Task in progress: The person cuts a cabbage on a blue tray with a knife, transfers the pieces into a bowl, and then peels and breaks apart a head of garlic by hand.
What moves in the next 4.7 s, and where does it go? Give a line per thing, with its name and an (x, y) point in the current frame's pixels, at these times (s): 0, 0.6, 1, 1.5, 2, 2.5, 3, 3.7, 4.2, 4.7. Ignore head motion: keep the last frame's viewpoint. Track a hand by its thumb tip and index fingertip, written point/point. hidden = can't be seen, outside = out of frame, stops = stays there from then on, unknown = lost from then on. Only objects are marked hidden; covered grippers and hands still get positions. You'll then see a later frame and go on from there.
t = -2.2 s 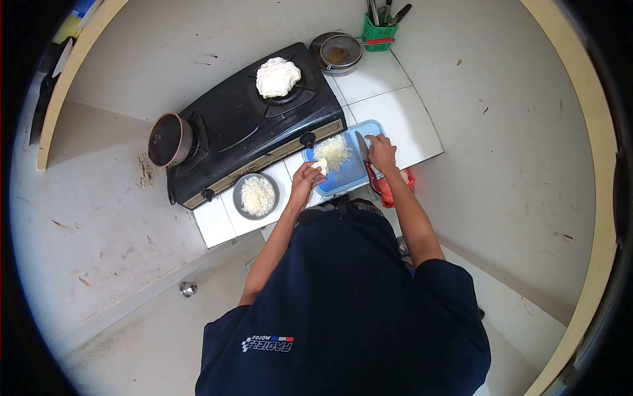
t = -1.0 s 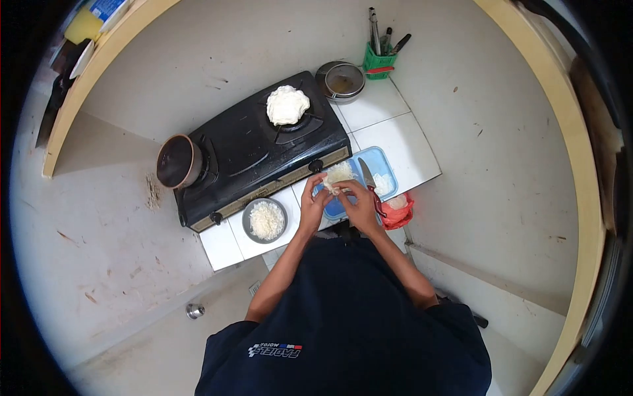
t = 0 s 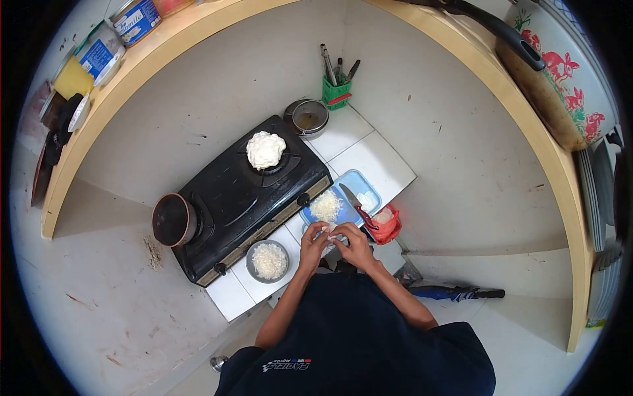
piece of cabbage leaf: (329, 233) (347, 225) (340, 221) (331, 222) (328, 220) (327, 226) (324, 229) (325, 235) (322, 239) (323, 230)
left hand: (326, 231)/(326, 224) (349, 233)/(348, 225) (341, 229)/(340, 223) (329, 223)/(327, 220) (329, 223)/(327, 216) (332, 231)/(330, 221) (326, 234)/(323, 223) (323, 235)/(325, 225) (328, 244)/(326, 235) (325, 232)/(322, 222)
right hand: (335, 241)/(335, 234) (352, 230)/(354, 223) (347, 227)/(347, 223) (335, 227)/(336, 219) (335, 228)/(335, 220) (336, 230)/(335, 222) (333, 234)/(332, 226) (332, 239)/(333, 234) (332, 242)/(328, 237) (332, 232)/(330, 223)

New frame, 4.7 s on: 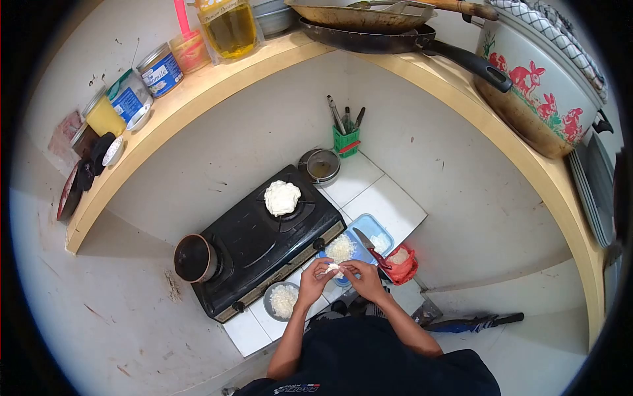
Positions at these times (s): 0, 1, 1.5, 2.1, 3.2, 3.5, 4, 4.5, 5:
piece of cabbage leaf: (334, 269) (333, 256) (334, 256) (337, 258) (339, 263) (338, 265) stops
left hand: (337, 272)/(334, 262) (335, 265)/(333, 248) (338, 263)/(337, 251) (340, 264)/(337, 254) (342, 270)/(337, 263) (341, 271)/(334, 269) (342, 274)/(335, 272) (343, 275)/(340, 264) (341, 274)/(339, 263)
right hand: (343, 271)/(341, 263) (346, 258)/(341, 253) (346, 257)/(340, 255) (347, 257)/(344, 251) (348, 263)/(345, 257) (347, 270)/(344, 262) stops

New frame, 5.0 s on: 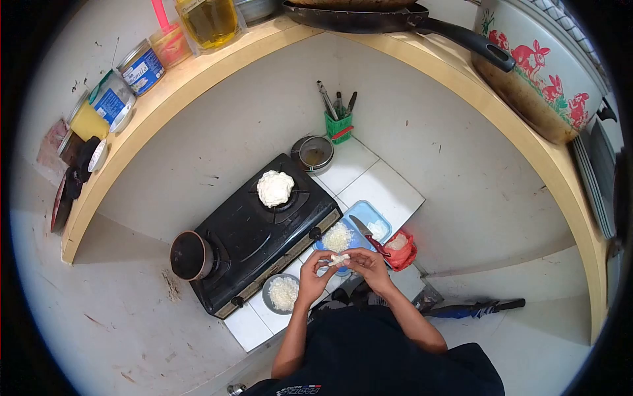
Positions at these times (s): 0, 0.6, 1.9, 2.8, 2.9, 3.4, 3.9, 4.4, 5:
knife with red handle: (369, 237) (369, 237) (369, 237) (367, 233) (368, 234) (368, 234) (365, 255) (361, 263) (357, 263)
piece of cabbage leaf: (338, 259) (334, 256) (339, 250) (332, 248) (331, 252) (328, 255) (336, 259) stops
left hand: (338, 266)/(335, 254) (337, 262)/(333, 251) (339, 258)/(336, 250) (335, 249)/(334, 245) (335, 253)/(334, 250) (332, 258)/(329, 254) stops
right hand: (346, 264)/(343, 254) (343, 260)/(340, 252) (345, 256)/(343, 248) (373, 244)/(376, 238) (375, 247)/(377, 238) (376, 248)/(375, 237) (370, 262)/(373, 258) (367, 268)/(371, 265) (364, 269)/(369, 265)

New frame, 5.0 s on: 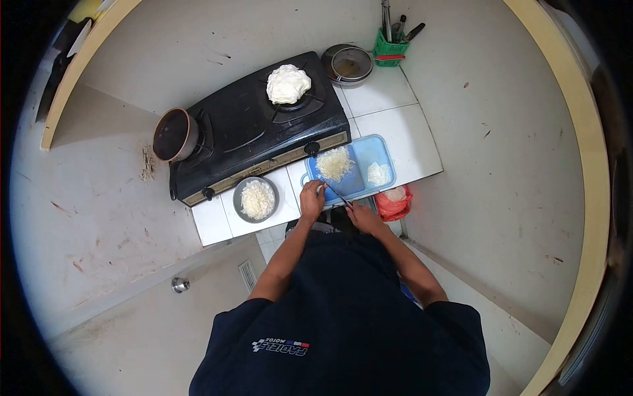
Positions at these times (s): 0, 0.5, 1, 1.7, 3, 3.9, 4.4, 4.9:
right hand: (347, 210)/(354, 208) (341, 206)/(349, 202) (343, 207)/(350, 205) (343, 211)/(349, 207) (342, 208)/(350, 205) (338, 205)/(345, 203) (341, 208)/(349, 206) (334, 202)/(342, 202)

